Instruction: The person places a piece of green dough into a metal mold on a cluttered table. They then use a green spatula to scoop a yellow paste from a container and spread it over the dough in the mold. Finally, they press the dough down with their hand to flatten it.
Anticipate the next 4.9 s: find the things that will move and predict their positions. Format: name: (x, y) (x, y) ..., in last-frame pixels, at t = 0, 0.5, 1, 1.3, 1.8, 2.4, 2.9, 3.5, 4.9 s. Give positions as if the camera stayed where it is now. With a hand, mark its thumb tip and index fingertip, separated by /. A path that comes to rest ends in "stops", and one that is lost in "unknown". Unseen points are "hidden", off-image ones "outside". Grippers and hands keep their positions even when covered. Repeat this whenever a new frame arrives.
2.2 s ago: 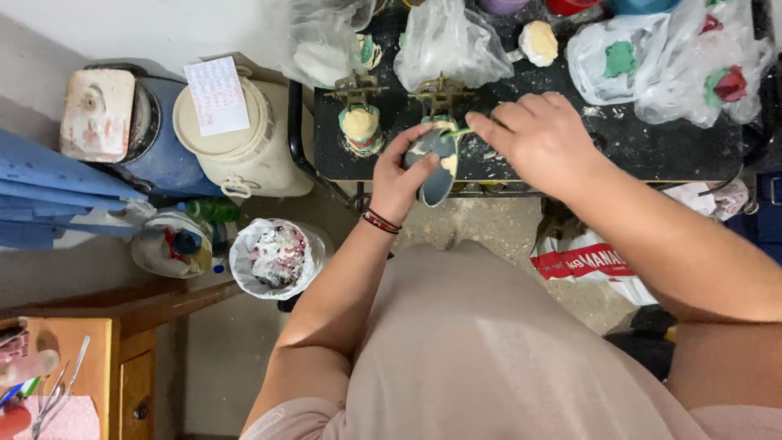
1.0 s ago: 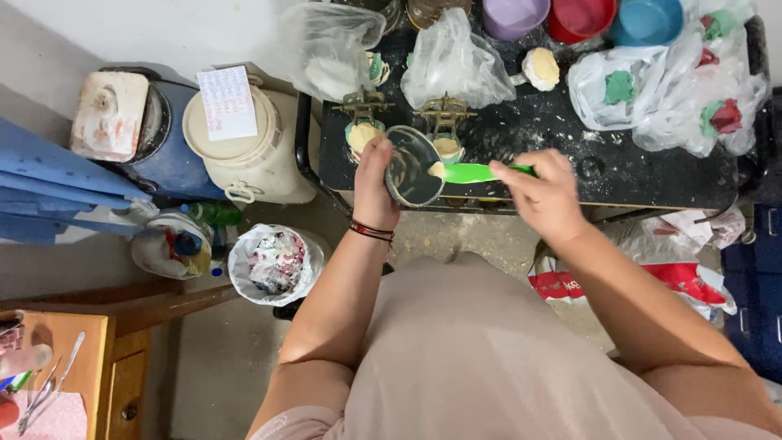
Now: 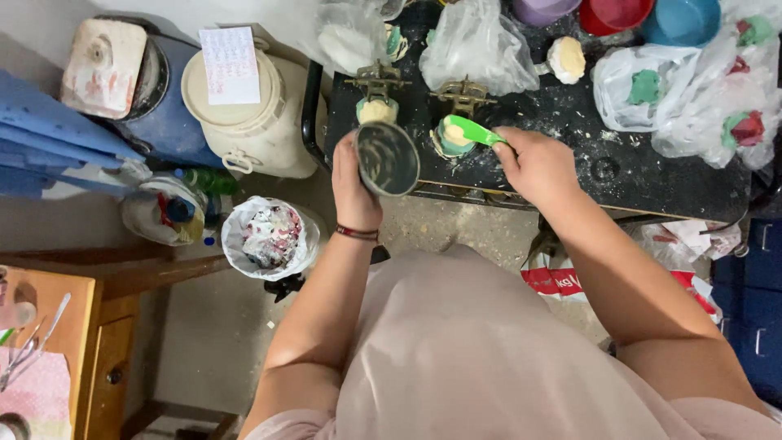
gray mixing bowl: (387, 159) (383, 197) (387, 200) (391, 198) (407, 171) (435, 159) (453, 147) (468, 143) (478, 141)
green plastic spatula: (486, 136) (476, 125) (472, 129) (491, 135) (499, 147) (466, 169) (476, 157) (484, 152) (470, 185)
left hand: (346, 145)/(362, 135) (344, 188)/(360, 177) (348, 189)/(366, 176) (347, 186)/(370, 174) (381, 177)/(392, 144) (423, 136)/(430, 117) (431, 116)/(451, 95) (456, 115)/(471, 98) (443, 138)/(467, 96)
right hand: (496, 146)/(496, 131) (490, 129)/(486, 113) (488, 127)/(479, 123) (508, 136)/(499, 125) (514, 152)/(502, 138) (492, 177)/(488, 170) (500, 175)/(499, 165) (500, 184)/(500, 160) (474, 207)/(469, 188)

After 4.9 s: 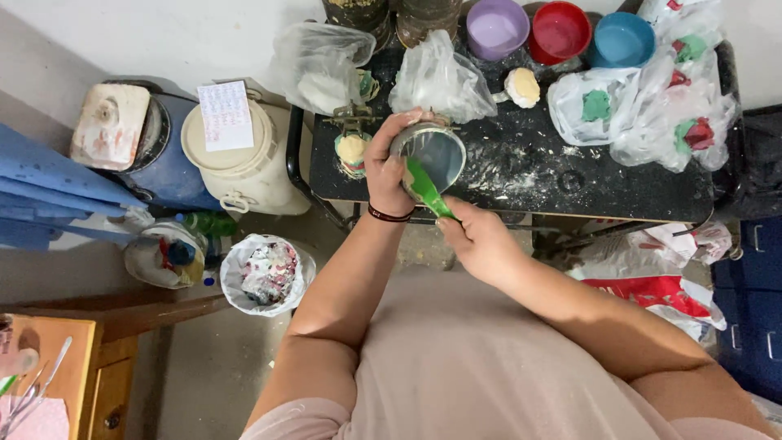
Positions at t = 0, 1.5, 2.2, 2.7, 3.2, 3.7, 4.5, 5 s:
gray mixing bowl: (429, 158) (373, 159) (372, 226) (370, 228) (372, 226) (374, 228) (374, 231) (369, 233)
green plastic spatula: (435, 200) (452, 177) (462, 147) (458, 147) (473, 150) (478, 141) (476, 143) (449, 143)
left hand: (396, 157)/(416, 120) (361, 156)/(350, 131) (338, 219)/(354, 200) (336, 221)/(350, 202) (339, 217)/(351, 198) (340, 221)/(353, 201) (341, 225)/(355, 203) (336, 228)/(348, 205)
right hand: (440, 220)/(435, 203) (467, 184)/(451, 170) (477, 150)/(466, 140) (471, 148)/(460, 139) (488, 149)/(474, 144) (500, 136)/(482, 132) (492, 142)/(480, 138) (464, 142)/(446, 134)

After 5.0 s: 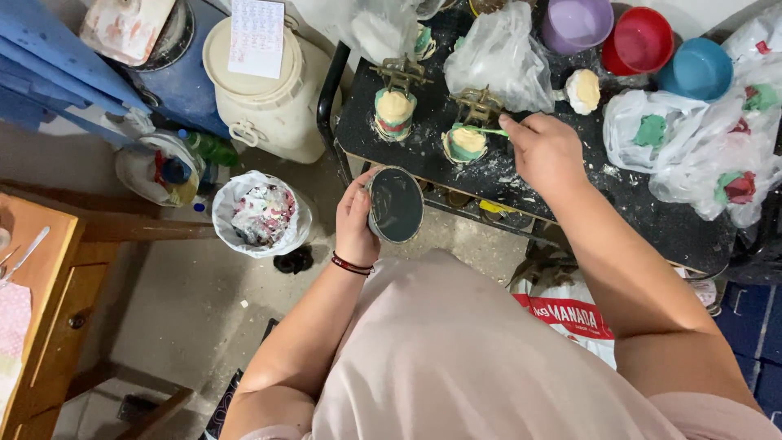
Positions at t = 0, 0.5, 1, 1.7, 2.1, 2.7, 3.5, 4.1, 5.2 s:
gray mixing bowl: (395, 204) (393, 203) (396, 200) (395, 198) (389, 199) (391, 196) (395, 193) (449, 164) (484, 121)
green plastic spatula: (500, 132) (497, 146) (492, 143) (499, 138) (484, 130) (472, 139) (498, 146) (554, 183) (505, 183)
left hand: (363, 190)/(379, 169) (363, 189)/(379, 171) (366, 185)/(381, 167) (363, 184)/(380, 164) (357, 183)/(375, 165) (357, 180)/(378, 162) (359, 171)/(385, 159) (425, 133)/(446, 129) (468, 122)/(470, 77)
right hand: (516, 134)/(500, 121) (515, 154)/(504, 140) (503, 152)/(494, 138) (514, 147)/(505, 133) (499, 152)/(493, 131) (479, 170)/(483, 146) (502, 168)/(503, 149) (544, 200)/(539, 196) (485, 215)/(478, 202)

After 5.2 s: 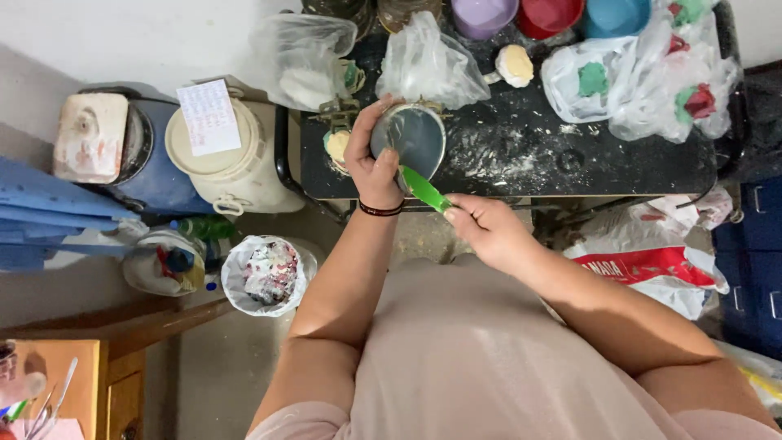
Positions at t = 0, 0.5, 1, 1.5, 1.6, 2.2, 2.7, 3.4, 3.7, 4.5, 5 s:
gray mixing bowl: (409, 143) (347, 191) (349, 200) (451, 179) (491, 172) (530, 147) stops
green plastic spatula: (436, 200) (439, 151) (452, 148) (513, 178) (562, 169) (601, 157) stops
red plastic bowl: (550, 13) (550, 13) (550, 13) (550, 13) (550, 13) (550, 13) (542, 5) (594, 26) (606, 110) (606, 120) (587, 3)
left hand: (396, 148)/(386, 106) (308, 188)/(321, 167) (313, 189)/(325, 171) (426, 171)/(426, 162) (462, 174)/(458, 160) (508, 161)/(499, 146) (484, 179)/(465, 161) (447, 206)/(442, 190) (456, 204)/(457, 185) (464, 200)/(463, 183) (444, 204)/(443, 189)
right hand: (450, 220)/(442, 210) (451, 160)/(450, 146) (464, 156)/(465, 144) (510, 187)/(498, 187) (555, 177)/(544, 177) (600, 167)/(605, 146) (543, 47)/(543, 29) (586, 78)/(600, 64) (604, 152)/(619, 134) (610, 164)/(620, 150) (574, 48)/(585, 42)

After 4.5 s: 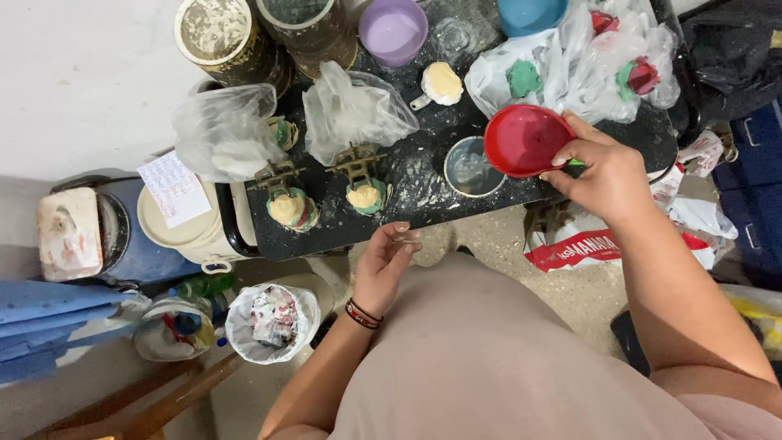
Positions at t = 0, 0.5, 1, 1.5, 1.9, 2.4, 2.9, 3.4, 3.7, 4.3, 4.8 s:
red plastic bowl: (529, 141) (485, 21) (463, 10) (453, 17) hidden hidden hidden hidden hidden hidden hidden
left hand: (409, 247)/(406, 228) (389, 257)/(387, 240) (368, 275)/(363, 265) (377, 268)/(374, 254) (334, 305)/(335, 287) (321, 315)/(324, 296) (311, 318)/(315, 300) (313, 318)/(317, 302) (315, 319)/(320, 305) (317, 326)/(323, 314) (311, 330)/(311, 316)
right hand: (550, 177)/(555, 162) (490, 62)/(498, 55) (458, 44)/(465, 43) (447, 198)/(463, 144) (440, 195)/(470, 149) (365, 234)/(394, 191) (369, 224)/(397, 181) (368, 235)/(397, 194) (380, 232)/(410, 191) (427, 197)/(472, 150) (346, 252)/(326, 212)

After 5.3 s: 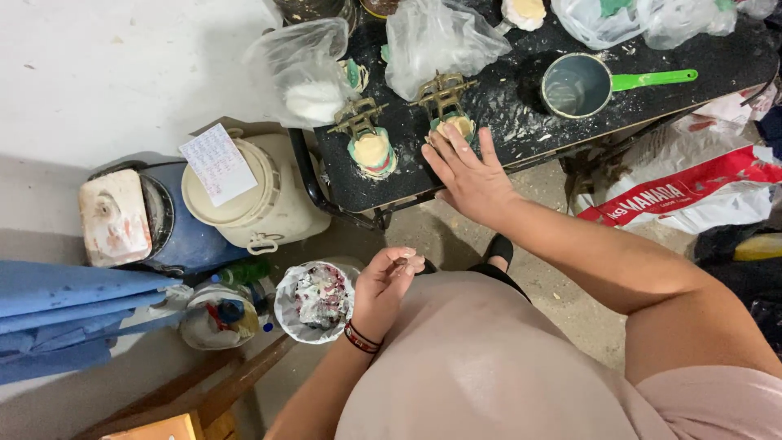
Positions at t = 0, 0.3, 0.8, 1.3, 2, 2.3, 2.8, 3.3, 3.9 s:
right hand: (439, 195)/(424, 147) (456, 195)/(435, 150) (459, 190)/(449, 148) (571, 109)/(576, 75) (520, 124)/(543, 73) (427, 190)/(415, 142) (433, 180)/(429, 128) (446, 180)/(447, 125) (544, 104)/(607, 51)

